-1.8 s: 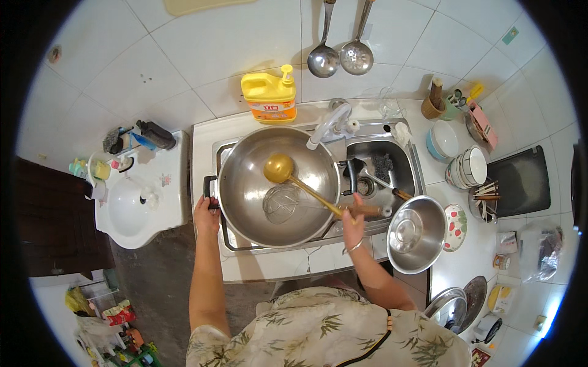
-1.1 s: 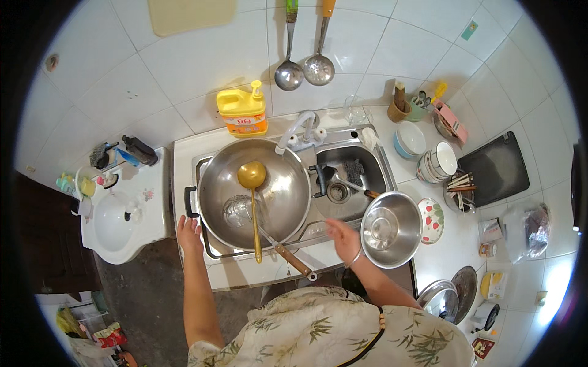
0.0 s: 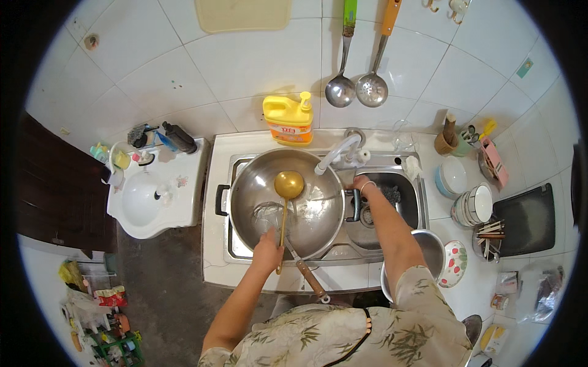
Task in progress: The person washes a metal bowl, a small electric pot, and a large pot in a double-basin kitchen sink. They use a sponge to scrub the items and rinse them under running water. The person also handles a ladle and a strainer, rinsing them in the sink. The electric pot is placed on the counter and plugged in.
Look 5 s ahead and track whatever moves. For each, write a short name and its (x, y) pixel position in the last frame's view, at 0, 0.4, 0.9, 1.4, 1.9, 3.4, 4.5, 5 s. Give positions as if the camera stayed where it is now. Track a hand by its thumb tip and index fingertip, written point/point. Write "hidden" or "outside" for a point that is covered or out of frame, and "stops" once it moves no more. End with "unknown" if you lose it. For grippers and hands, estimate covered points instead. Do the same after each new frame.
gold ladle: (287, 197) (289, 200) (302, 206) (304, 207) (304, 213) (304, 207) (310, 194) (311, 189)
grey dishcloth: hidden (343, 177) (311, 189) (323, 184) (311, 191) (314, 187) (301, 193) (302, 184)
left hand: (280, 247)/(271, 227) (280, 240)/(284, 238) (285, 250)/(292, 251) (282, 254)/(289, 253) (283, 254)/(291, 253) (281, 252)/(290, 249) (288, 254)/(295, 251) (290, 252)/(297, 249)
right hand: (344, 190)/(353, 187) (354, 177)/(351, 167) (302, 202)/(303, 196) (316, 193)/(315, 188) (312, 188)/(313, 183) (335, 157)/(339, 154) (297, 204)/(301, 194) (301, 192)/(308, 184)

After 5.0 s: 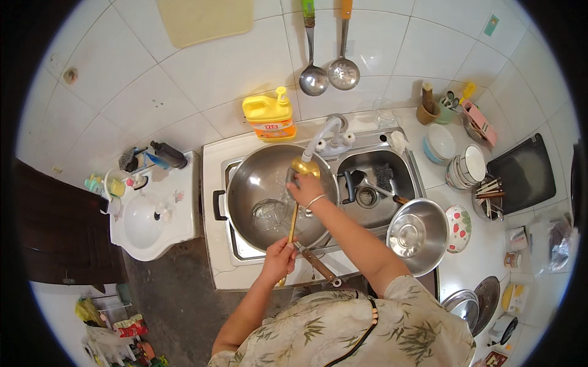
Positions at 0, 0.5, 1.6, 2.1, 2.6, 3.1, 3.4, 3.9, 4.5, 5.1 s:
gold ladle: (301, 179) (301, 191) (305, 186) (297, 195) (295, 200) (299, 195) (300, 193) (288, 203) (296, 196) (296, 188)
grey dishcloth: (293, 178) (309, 170) (309, 194) (298, 199) (303, 179) (319, 164) (304, 168) (300, 174) (297, 166) (305, 166)
left hand: (292, 244)/(298, 240) (286, 246)/(293, 242) (282, 240)/(286, 240) (273, 242)/(266, 242) (268, 246)/(263, 245) (264, 243)/(260, 238) (268, 238)/(262, 237) (273, 236)/(269, 234) (275, 243)/(270, 239) (279, 244)/(275, 242)
right hand: (293, 185)/(298, 177) (307, 162)/(309, 160) (308, 190)/(307, 184) (302, 202)/(297, 201) (310, 187)/(307, 183) (311, 165)/(310, 159) (301, 172)/(298, 174) (299, 188)/(297, 179) (302, 168)/(301, 165) (304, 165)/(313, 157)

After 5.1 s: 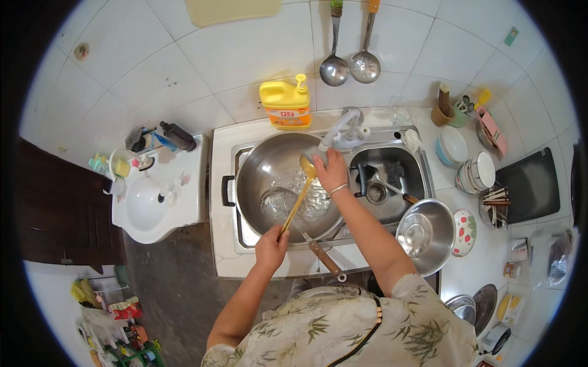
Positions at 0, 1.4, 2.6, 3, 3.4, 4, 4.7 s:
gold ladle: (309, 178) (306, 161) (303, 187) (298, 215) (305, 188) (311, 184) (320, 175)
grey dishcloth: (318, 157) (297, 195) (312, 171) (308, 177) (330, 162) (344, 154) (346, 168)
left hand: (287, 234)/(283, 231) (292, 226)/(288, 220) (281, 241)/(278, 234) (282, 244)/(278, 238) (275, 249)/(273, 240) (286, 243)/(290, 241) (293, 230)/(301, 232)
right hand: (318, 155)/(327, 147) (297, 193)/(295, 195) (315, 177)/(317, 167) (302, 195)/(306, 188) (324, 165)/(322, 163) (344, 164)/(344, 155) (351, 181)/(349, 165)

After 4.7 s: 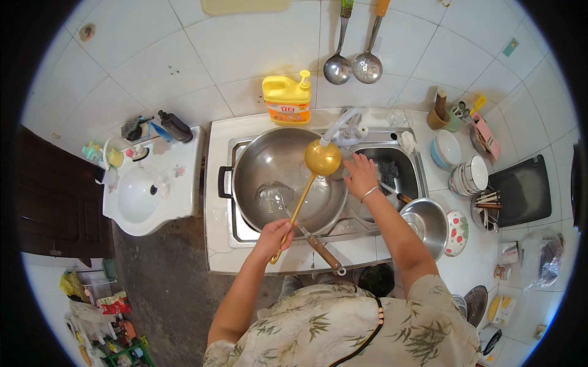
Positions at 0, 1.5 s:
gold ladle: (317, 171) (322, 191)
left hand: (289, 224)/(297, 226) (242, 230)/(239, 225)
right hand: (347, 178)/(345, 162) (356, 185)/(354, 176)

